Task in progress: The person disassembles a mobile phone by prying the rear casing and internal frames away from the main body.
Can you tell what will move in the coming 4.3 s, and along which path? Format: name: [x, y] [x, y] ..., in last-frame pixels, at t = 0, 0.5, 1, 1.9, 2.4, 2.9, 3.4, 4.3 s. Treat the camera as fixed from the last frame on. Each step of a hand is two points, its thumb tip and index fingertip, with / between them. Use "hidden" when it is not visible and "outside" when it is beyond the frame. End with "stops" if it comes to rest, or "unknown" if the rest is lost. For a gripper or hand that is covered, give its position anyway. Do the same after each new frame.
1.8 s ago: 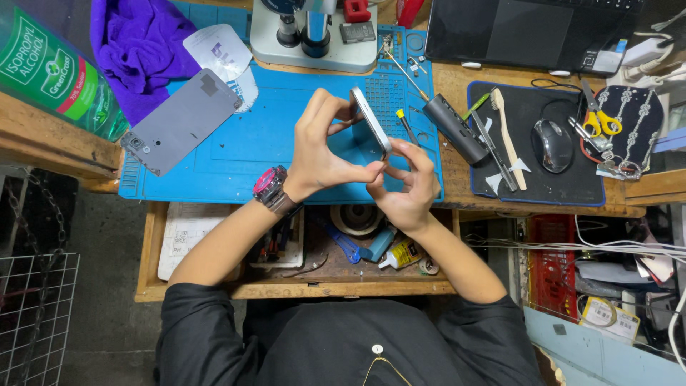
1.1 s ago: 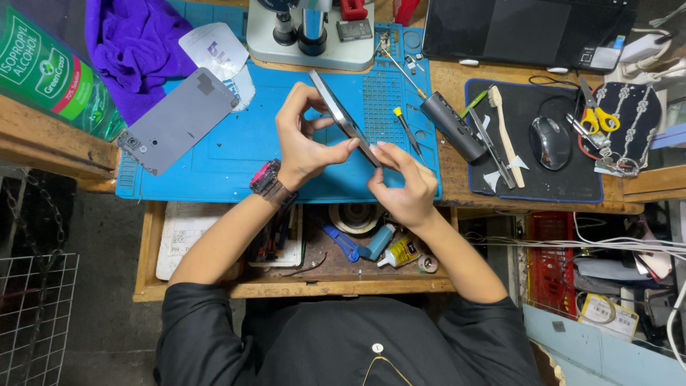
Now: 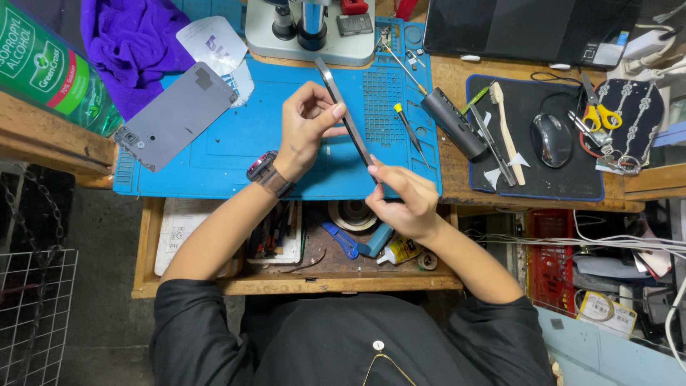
smartphone with exposed battery: [346, 118] [355, 110] [361, 111] [360, 108] [356, 111] [356, 115] [359, 119] [355, 133]
left hand: [342, 106]/[334, 105] [380, 154]/[361, 94] [372, 166]/[331, 61] [371, 173]/[338, 62] [359, 178]/[350, 64] [367, 179]/[351, 73] [368, 181]/[347, 78] [360, 209]/[400, 127]
right hand: [378, 180]/[375, 163] [376, 180]/[389, 154] [377, 180]/[396, 150] [374, 177]/[393, 156] [383, 173]/[387, 157] [384, 188]/[385, 171] [382, 190]/[386, 175] [372, 201]/[380, 194]

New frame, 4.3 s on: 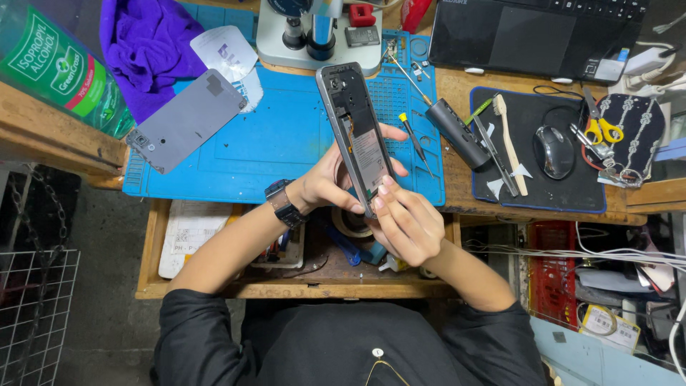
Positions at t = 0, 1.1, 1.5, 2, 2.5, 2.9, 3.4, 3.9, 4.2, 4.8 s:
smartphone with exposed battery: [357, 137] [354, 129] [343, 129] [346, 149] [367, 154] [362, 149] [361, 143] [381, 175] [388, 173] [380, 141]
left hand: [361, 212]/[401, 132] [373, 198]/[366, 101] [369, 202]/[376, 110] [329, 235]/[403, 148] [341, 242]/[420, 169] [341, 237]/[421, 150] [366, 222]/[359, 110] [355, 211]/[338, 122] [359, 199]/[370, 124] [379, 183]/[392, 96]
right hand: [372, 204]/[381, 197] [381, 198]/[386, 185] [373, 197]/[385, 182] [393, 247]/[400, 238] [451, 247]/[447, 247] [435, 215]/[434, 213] [418, 192]/[413, 171] [436, 189]/[430, 174] [441, 178]/[438, 163] [392, 185]/[406, 97]

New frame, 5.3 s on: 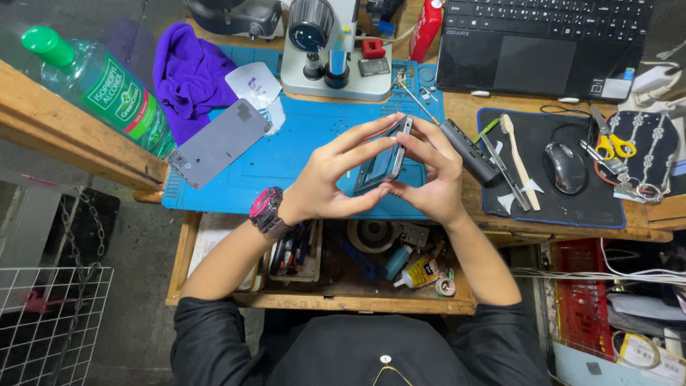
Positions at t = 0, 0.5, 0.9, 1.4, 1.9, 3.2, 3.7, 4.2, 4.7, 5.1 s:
smartphone with exposed battery: [385, 159] [388, 164] [377, 179] [373, 179] [379, 168] [375, 191] stops
left hand: [382, 190]/[396, 140] [377, 200]/[388, 174] [364, 210]/[374, 177] [359, 208]/[379, 157] [354, 201]/[360, 180] [345, 239]/[347, 222] [345, 241]/[351, 213] [348, 244]/[359, 215] [342, 241]/[356, 211] [341, 241]/[355, 212]
right hand: [383, 184]/[397, 135] [374, 189]/[399, 140] [364, 200]/[399, 141] [364, 199]/[383, 162] [363, 200]/[365, 179] [386, 175]/[397, 140] [380, 195]/[405, 135] [383, 195]/[406, 135] [381, 190]/[406, 134] [383, 188]/[410, 135]

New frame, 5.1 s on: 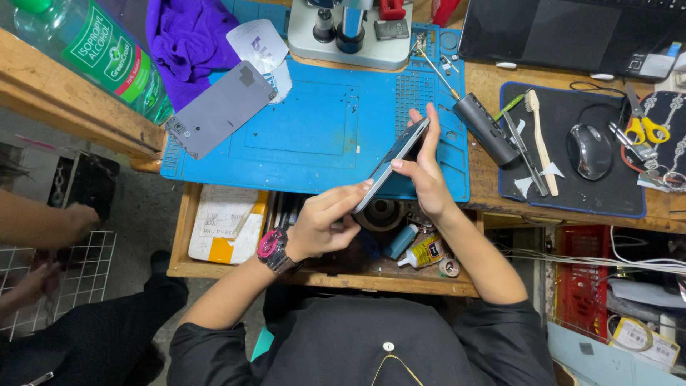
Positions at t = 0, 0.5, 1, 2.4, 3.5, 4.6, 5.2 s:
smartphone with exposed battery: [391, 165] [397, 167] [394, 169] [381, 163] [380, 167] [393, 179] [399, 181]
left hand: [350, 217]/[367, 188] [354, 208]/[375, 195] [347, 218]/[367, 206] [363, 181]/[379, 136] [347, 160]/[393, 160] [366, 177]/[399, 165] [392, 206]/[390, 163]
right hand: [397, 162]/[431, 105] [404, 156]/[438, 106] [409, 167]/[420, 119] [403, 155]/[404, 136] [382, 170]/[400, 150] [417, 105]/[408, 124] [399, 105]/[400, 130]

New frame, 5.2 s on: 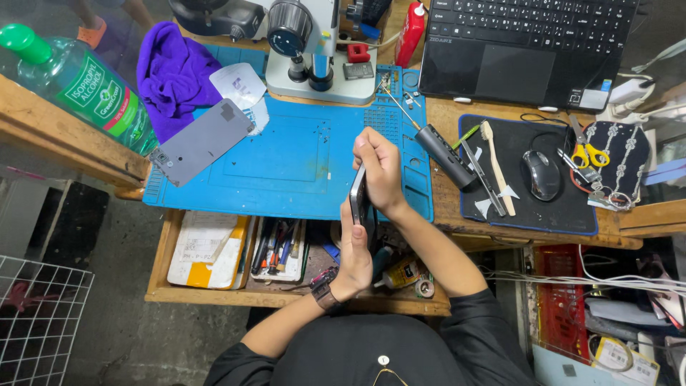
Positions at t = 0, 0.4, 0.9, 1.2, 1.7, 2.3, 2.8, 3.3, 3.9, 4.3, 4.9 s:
smartphone with exposed battery: [362, 206] [365, 210] [366, 218] [370, 227] [371, 229] [374, 230] [373, 230] [349, 222] [333, 146] [346, 150] [354, 158]
left hand: [355, 228]/[356, 190] [354, 231]/[352, 196] [351, 233]/[356, 199] [348, 231]/[367, 207] [347, 228]/[383, 221] [348, 221]/[386, 220] [348, 211]/[394, 227] [339, 229]/[350, 186] [355, 190]/[317, 115] [364, 194]/[330, 118] [372, 194]/[337, 120]
right hand: [359, 138]/[362, 160] [364, 138]/[368, 159] [362, 148]/[368, 164] [360, 150]/[370, 165] [358, 156]/[368, 169] [351, 165]/[362, 171] [347, 177]/[363, 169] [394, 167]/[390, 162] [436, 218]/[442, 206] [435, 232]/[443, 228] [383, 169]/[367, 139]

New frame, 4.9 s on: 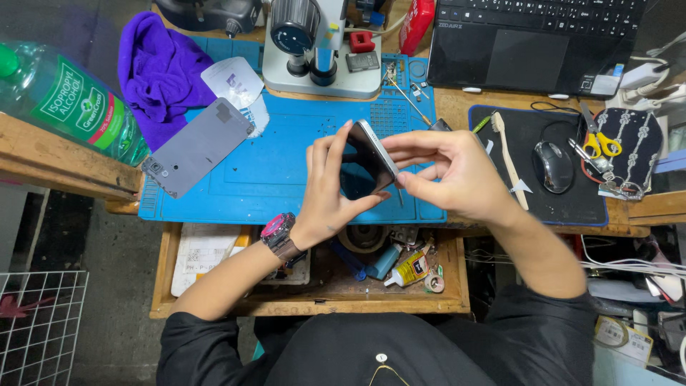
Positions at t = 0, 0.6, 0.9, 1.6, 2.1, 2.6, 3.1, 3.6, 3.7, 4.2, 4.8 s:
smartphone with exposed battery: [367, 163] [364, 165] [367, 171] [368, 176] [371, 177] [381, 182] [359, 188] [338, 179] [338, 176] [331, 164] [337, 159]
left hand: [384, 198]/[347, 122] [386, 190]/[343, 110] [379, 200]/[351, 125] [383, 207]/[354, 128] [380, 207]/[357, 133] [401, 208]/[368, 147] [372, 210]/[362, 160] [350, 180]/[354, 172] [350, 179]/[354, 173] [354, 176]/[370, 171] [373, 186]/[313, 110]
right hand: [401, 177]/[381, 143] [389, 175]/[376, 150] [383, 191]/[374, 162] [374, 209]/[377, 166] [378, 199]/[363, 118] [392, 170]/[370, 142] [399, 195]/[379, 170] [396, 204]/[383, 183] [395, 206]/[381, 182] [384, 202]/[368, 156] [373, 200]/[364, 171]

